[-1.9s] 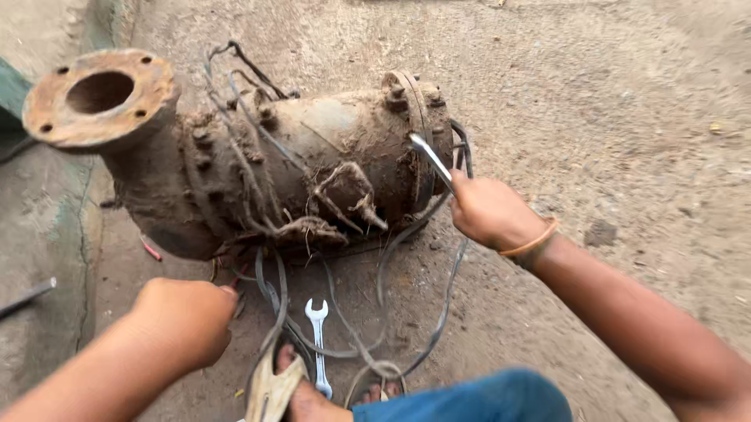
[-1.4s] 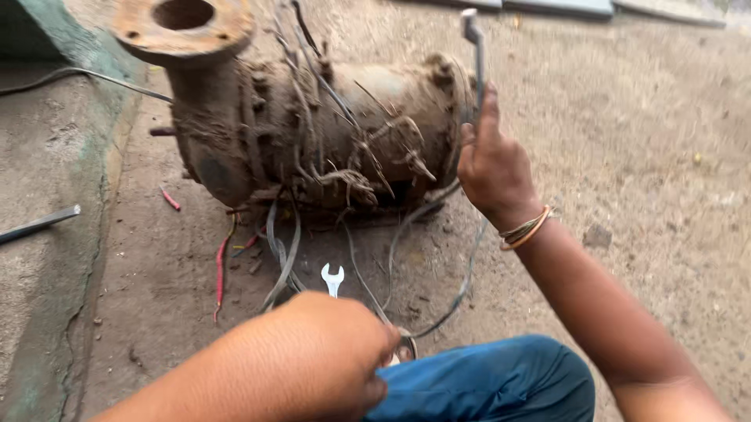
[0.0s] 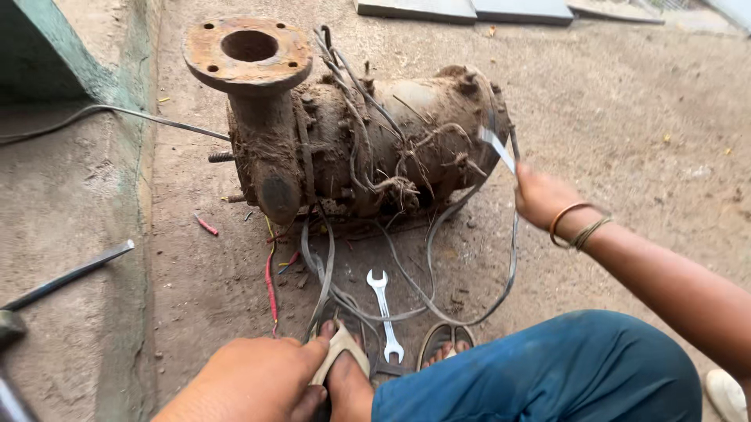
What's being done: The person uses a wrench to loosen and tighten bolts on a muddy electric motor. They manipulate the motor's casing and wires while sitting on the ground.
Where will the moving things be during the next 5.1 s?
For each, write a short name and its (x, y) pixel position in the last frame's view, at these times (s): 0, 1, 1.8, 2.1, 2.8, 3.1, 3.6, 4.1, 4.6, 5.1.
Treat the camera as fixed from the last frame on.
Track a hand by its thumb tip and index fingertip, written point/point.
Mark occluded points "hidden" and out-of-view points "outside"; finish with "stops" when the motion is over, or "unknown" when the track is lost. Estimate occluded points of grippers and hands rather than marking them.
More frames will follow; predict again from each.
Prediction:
silver ring wrench: (507, 159) (512, 183) (453, 237) (433, 220) (447, 242) (429, 231) (434, 222) (430, 222) (431, 235) (439, 258)
grey motor cable: (434, 229) (434, 229) (434, 229) (477, 221) (467, 208) (478, 236) stops
left hand: (318, 397)/(327, 349) (359, 387)/(374, 353) (439, 257)/(415, 226) (478, 309)/(474, 298) (476, 308)/(459, 282) (481, 311)/(473, 296) (483, 311)/(463, 292) (485, 314)/(467, 305) (484, 316)/(470, 312) (486, 310)/(471, 301)
right hand: (522, 182)/(522, 165) (517, 217)/(519, 186) (453, 250)/(449, 236) (436, 241)/(434, 229) (440, 225)/(438, 234) (434, 263)/(434, 236) (442, 240)/(433, 224) (429, 246)/(433, 224) (436, 260)/(436, 243) (440, 223)/(439, 226)

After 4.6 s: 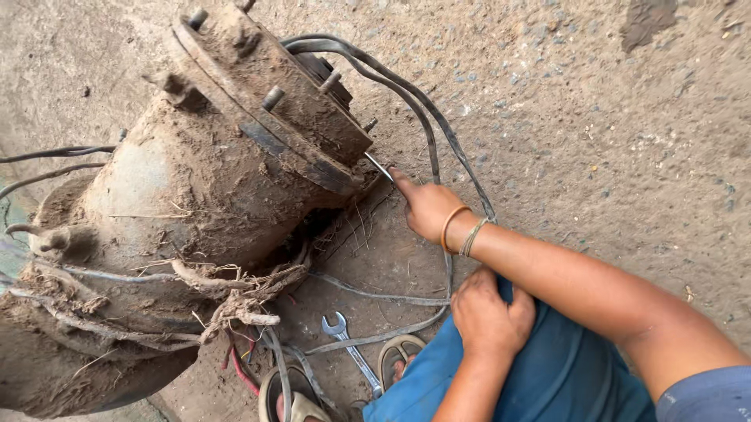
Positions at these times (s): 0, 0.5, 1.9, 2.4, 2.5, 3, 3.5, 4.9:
silver ring wrench: (385, 172) (416, 207) (421, 172) (432, 165) (435, 164) (447, 157) (446, 197) (466, 189)
left hand: (519, 281)/(498, 275) (514, 289)/(489, 268) outside outside outside outside (542, 272)/(523, 253) (400, 255)/(392, 239)
right hand: (416, 206)/(400, 171) (377, 163)/(382, 154) (360, 160)/(358, 165) unknown

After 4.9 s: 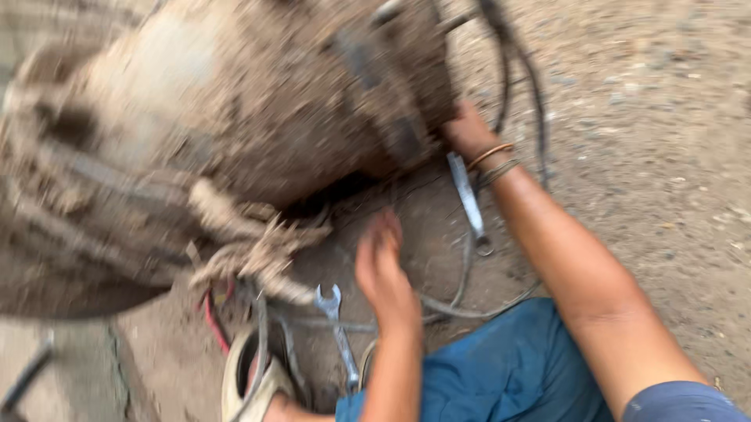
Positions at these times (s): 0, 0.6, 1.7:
silver ring wrench: (466, 197) (499, 209) (524, 203)
left hand: (398, 241)/(393, 221) (429, 182)/(426, 170) (417, 202)/(384, 179)
right hand: (440, 131)/(433, 128) (478, 110)/(467, 98) (497, 100)/(486, 92)

